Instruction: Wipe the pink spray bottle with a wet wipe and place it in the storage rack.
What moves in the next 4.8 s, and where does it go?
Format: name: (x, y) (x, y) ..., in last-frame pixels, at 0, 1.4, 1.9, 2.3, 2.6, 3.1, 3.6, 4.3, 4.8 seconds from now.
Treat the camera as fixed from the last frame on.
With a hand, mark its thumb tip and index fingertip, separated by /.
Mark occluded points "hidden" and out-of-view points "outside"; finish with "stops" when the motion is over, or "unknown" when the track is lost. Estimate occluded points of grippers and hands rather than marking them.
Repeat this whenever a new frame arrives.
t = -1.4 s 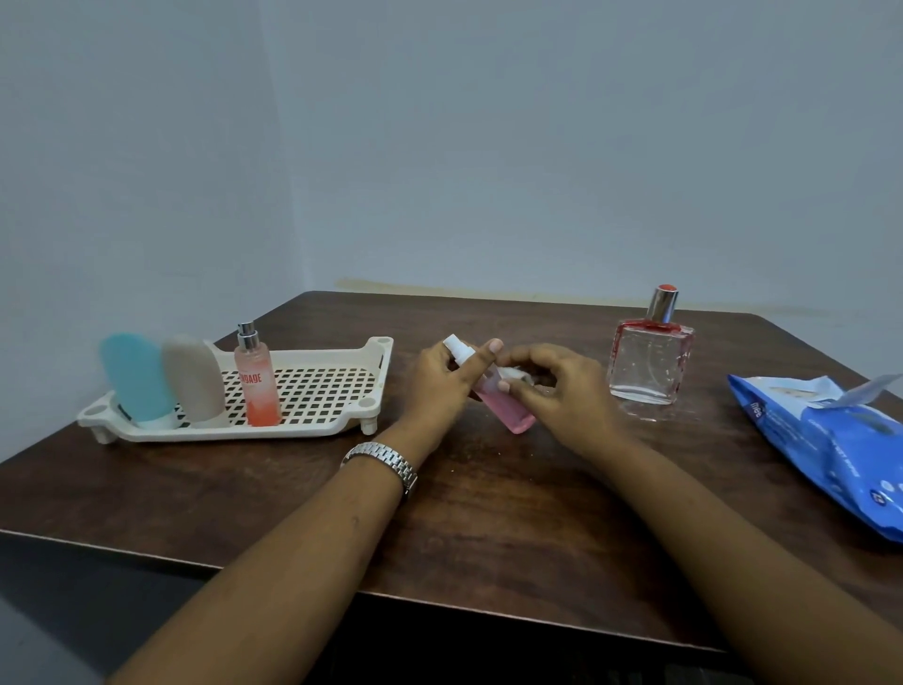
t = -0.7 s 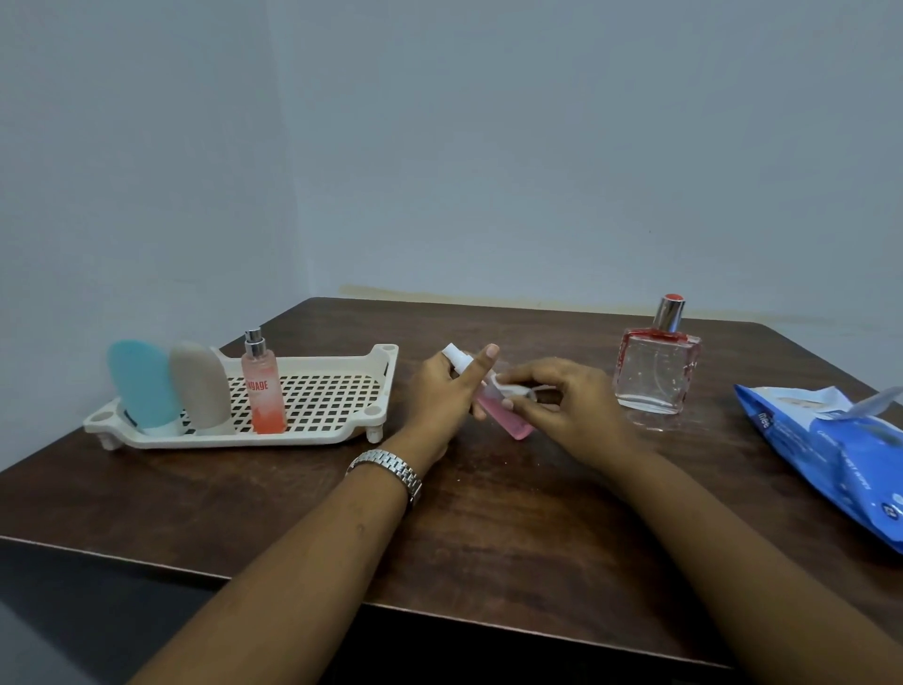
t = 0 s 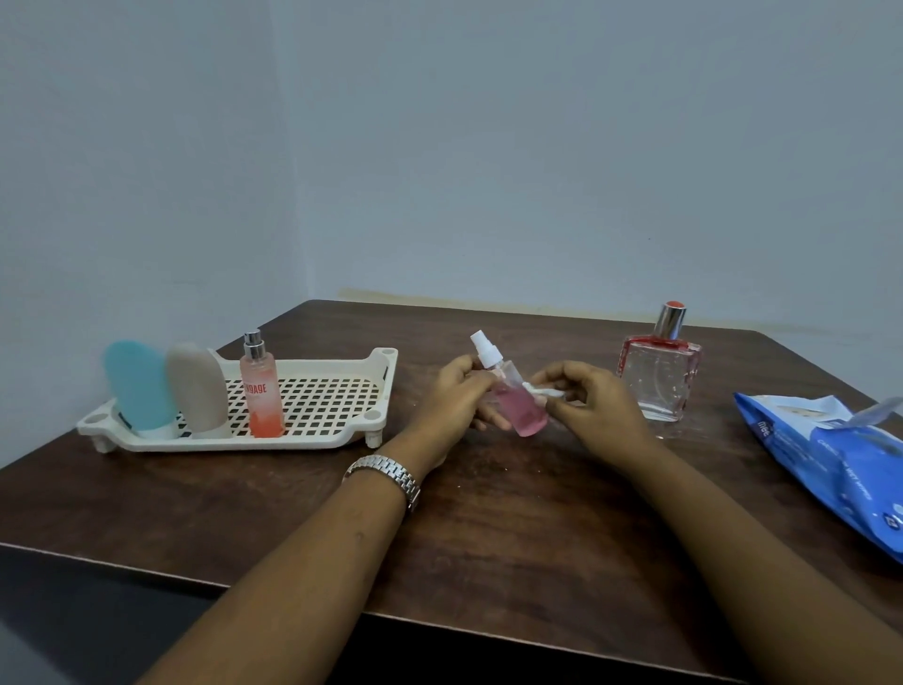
pink spray bottle with white nozzle: (511, 390) (499, 398) (501, 402) (496, 398) (490, 393) (481, 365) (482, 370) (474, 368) (471, 366)
white wet wipe: (545, 393) (544, 419) (513, 397) (558, 428) (547, 439) (525, 415) (535, 409) (525, 412) (522, 422)
left hand: (494, 372)/(504, 371) (503, 362)/(498, 371) (506, 364)/(495, 373) (501, 362)/(487, 367) (494, 354)/(476, 363) (465, 332)/(462, 343) (462, 338)/(464, 354) (454, 335)/(457, 356) (450, 335)/(451, 353)
right hand: (537, 400)/(531, 383) (520, 425)/(521, 423) (513, 404)/(505, 393) (537, 431)/(539, 438) (536, 416)/(533, 417) (529, 392)/(552, 369) (529, 382)/(560, 360) (520, 381)/(550, 362) (506, 404)/(497, 397)

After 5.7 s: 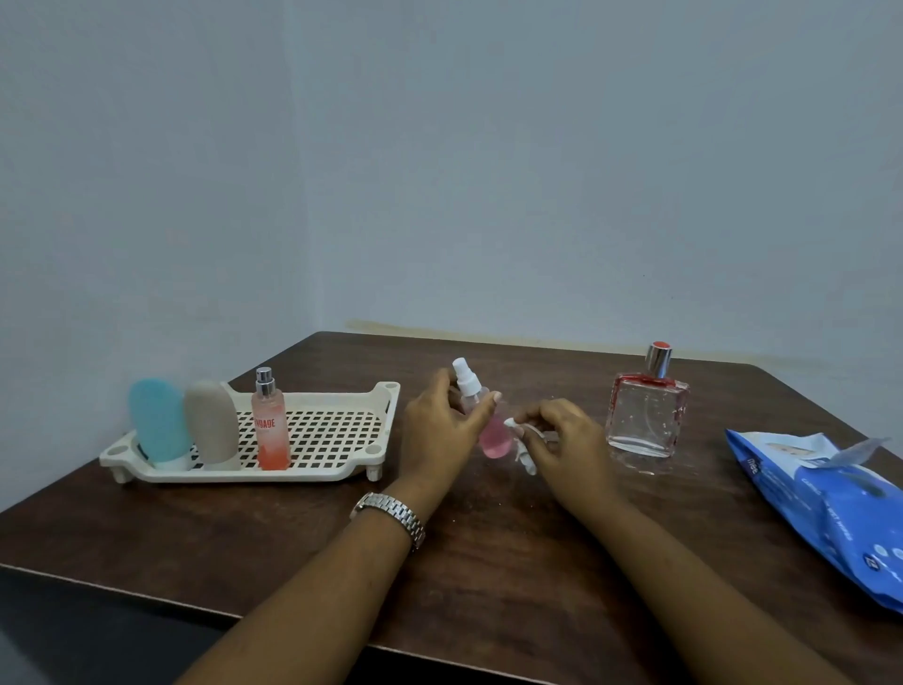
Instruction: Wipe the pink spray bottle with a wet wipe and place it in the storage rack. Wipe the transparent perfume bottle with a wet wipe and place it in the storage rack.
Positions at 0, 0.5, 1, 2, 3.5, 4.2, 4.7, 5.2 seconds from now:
pink spray bottle with white nozzle: (483, 414) (355, 380) (313, 424) stops
white wet wipe: (523, 446) (504, 452) (420, 436) (428, 448) (721, 394) (705, 397) (673, 410) (589, 368)
transparent perfume bottle with red trim: (646, 410) (646, 410) (646, 410) (646, 410) (656, 410) (645, 406) (519, 430) (511, 429)
left hand: (500, 394)/(472, 392) (373, 357)/(348, 343) (323, 401)/(299, 389) (317, 407)/(291, 361) (661, 368)/(633, 351) (665, 366)/(638, 348) (540, 386)/(521, 374) (535, 389)/(513, 393)
right hand: (519, 428)/(516, 424) (502, 433)/(497, 431) (422, 416)/(416, 415) (425, 427)/(420, 425) (725, 392)/(721, 384) (706, 392)/(705, 387) (672, 407)/(672, 399) (595, 366)/(581, 352)

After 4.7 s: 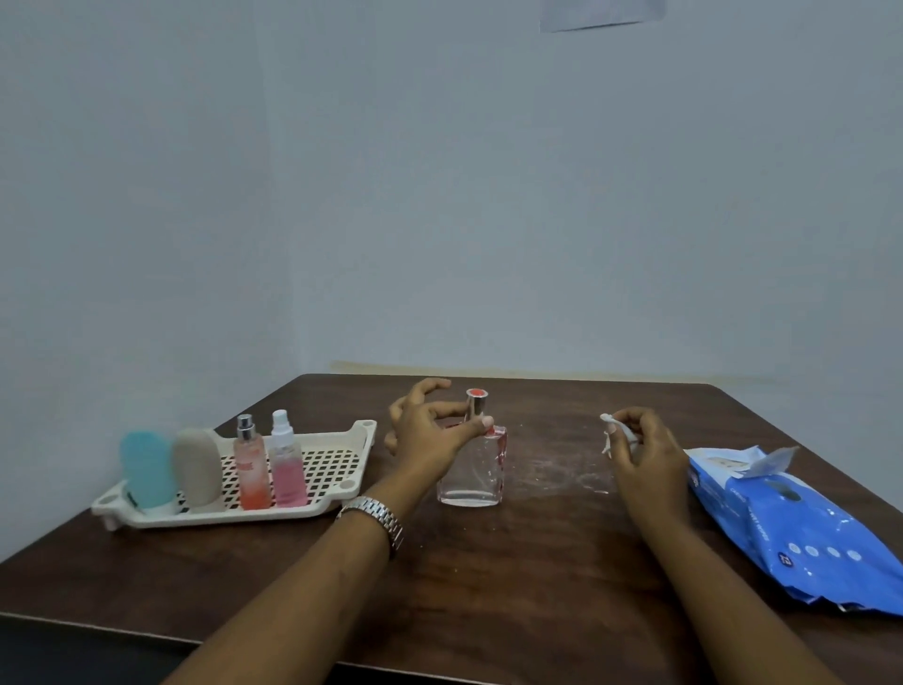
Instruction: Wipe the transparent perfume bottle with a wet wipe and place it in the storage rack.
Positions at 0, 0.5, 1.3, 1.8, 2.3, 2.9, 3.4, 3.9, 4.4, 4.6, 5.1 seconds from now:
white wet wipe: (615, 431) (535, 398) (466, 393) (471, 395) (470, 399) (470, 409) (475, 406) (467, 405) (473, 392) (466, 396) (487, 377)
left hand: (494, 416)/(475, 406) (491, 419)/(471, 424) (488, 426)/(475, 423) (488, 423)/(471, 415) (488, 423)/(475, 417) (483, 415)/(475, 409) (487, 412)/(476, 408) (482, 422)/(474, 412) (478, 428)/(473, 409) (470, 430)/(470, 405) (481, 434)/(477, 414)
right hand: (615, 428)/(613, 421) (540, 395)/(527, 384) (466, 407)/(457, 383) (473, 408)/(462, 383) (480, 402)/(466, 388) (478, 415)/(475, 405) (486, 408)/(479, 402) (480, 417)/(467, 409) (472, 405)/(461, 403) (475, 415)/(460, 414) (499, 384)/(475, 380)

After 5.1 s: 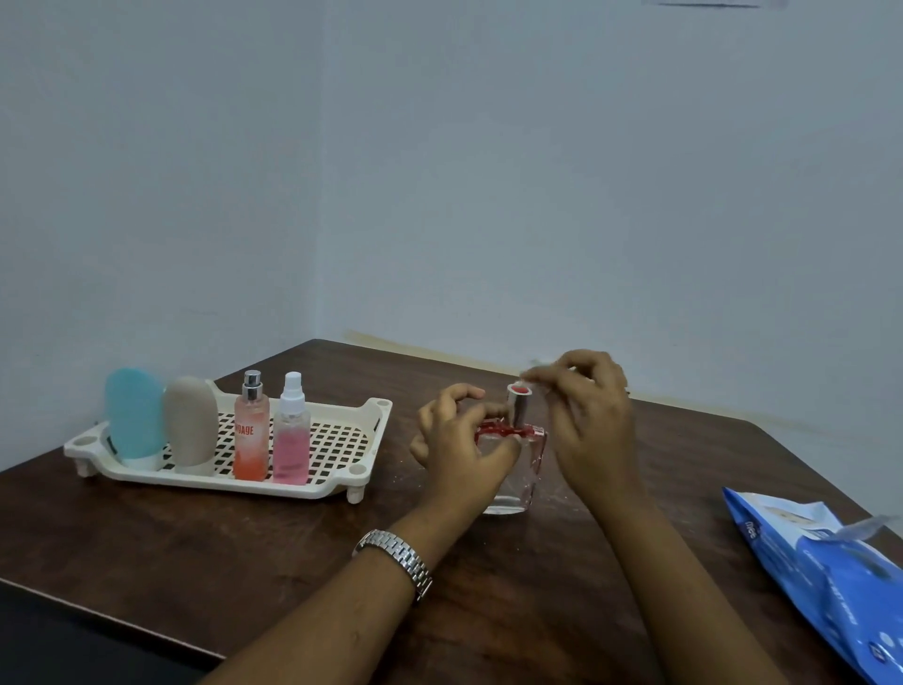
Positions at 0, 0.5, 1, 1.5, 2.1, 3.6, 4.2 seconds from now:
white wet wipe: (540, 371) (520, 383) (519, 383) (533, 394) (535, 400) (500, 408) (498, 409)
transparent perfume bottle with red trim: (511, 460) (517, 466) (521, 468) (518, 465) (513, 460) (476, 463) (481, 465)
left hand: (522, 436)/(517, 413) (534, 433)/(525, 421) (534, 430)/(526, 425) (535, 430)/(524, 419) (530, 420)/(519, 405) (479, 395)/(476, 396) (489, 396)/(491, 393)
right hand: (552, 382)/(527, 373) (532, 385)/(515, 380) (528, 383)/(509, 384) (538, 396)/(525, 388) (538, 402)/(537, 396) (510, 406)/(504, 395) (506, 408)/(498, 406)

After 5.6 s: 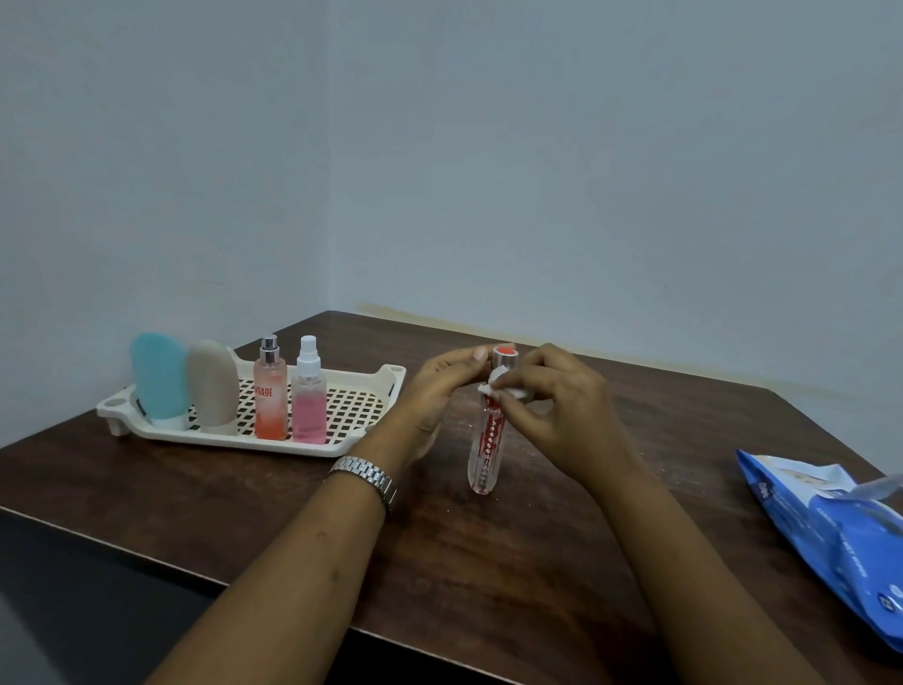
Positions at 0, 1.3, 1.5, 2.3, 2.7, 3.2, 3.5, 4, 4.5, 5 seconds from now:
white wet wipe: (498, 386) (514, 388) (525, 359) (523, 368) (514, 344) (511, 340) (510, 337) (533, 368) (490, 378) (500, 375)
left hand: (490, 352)/(517, 352) (533, 404)/(526, 365) (536, 413)/(521, 360) (531, 419)/(521, 359) (540, 420)/(518, 357) (531, 429)/(511, 385) (524, 432)/(513, 367) (487, 337)/(514, 339) (455, 332)/(500, 364) (463, 334)/(506, 368)
right hand: (496, 393)/(493, 387) (511, 383)/(509, 381) (527, 354)/(525, 350) (521, 367)/(522, 365) (517, 336)/(510, 333) (473, 355)/(453, 350) (510, 337)/(508, 314) (524, 357)/(528, 348) (484, 377)/(480, 367) (492, 369)/(492, 362)

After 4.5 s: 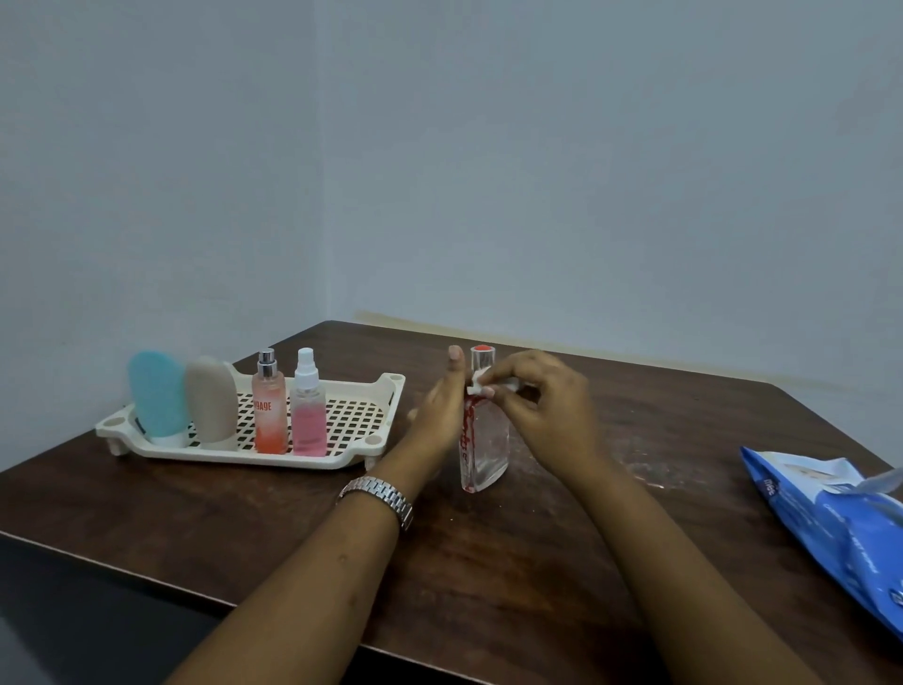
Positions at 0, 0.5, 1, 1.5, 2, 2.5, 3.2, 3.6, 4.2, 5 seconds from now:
white wet wipe: (488, 384) (498, 381) (504, 379) (508, 357) (498, 378) (513, 388) (501, 385) (488, 392) (494, 392) (504, 410)
left hand: (452, 340)/(498, 369) (460, 341)/(504, 373) (465, 346)/(499, 379) (472, 345)/(511, 376) (459, 352)/(500, 383) (447, 340)/(500, 381) (437, 342)/(497, 387) (428, 343)/(498, 387) stops
right hand: (483, 383)/(478, 373) (490, 376)/(489, 368) (481, 383)/(490, 345) (508, 346)/(498, 353) (495, 380)/(497, 379) (493, 382)/(494, 377) (502, 379)/(497, 374) (490, 384)/(486, 381) (492, 387)/(489, 384) (503, 398)/(498, 396)

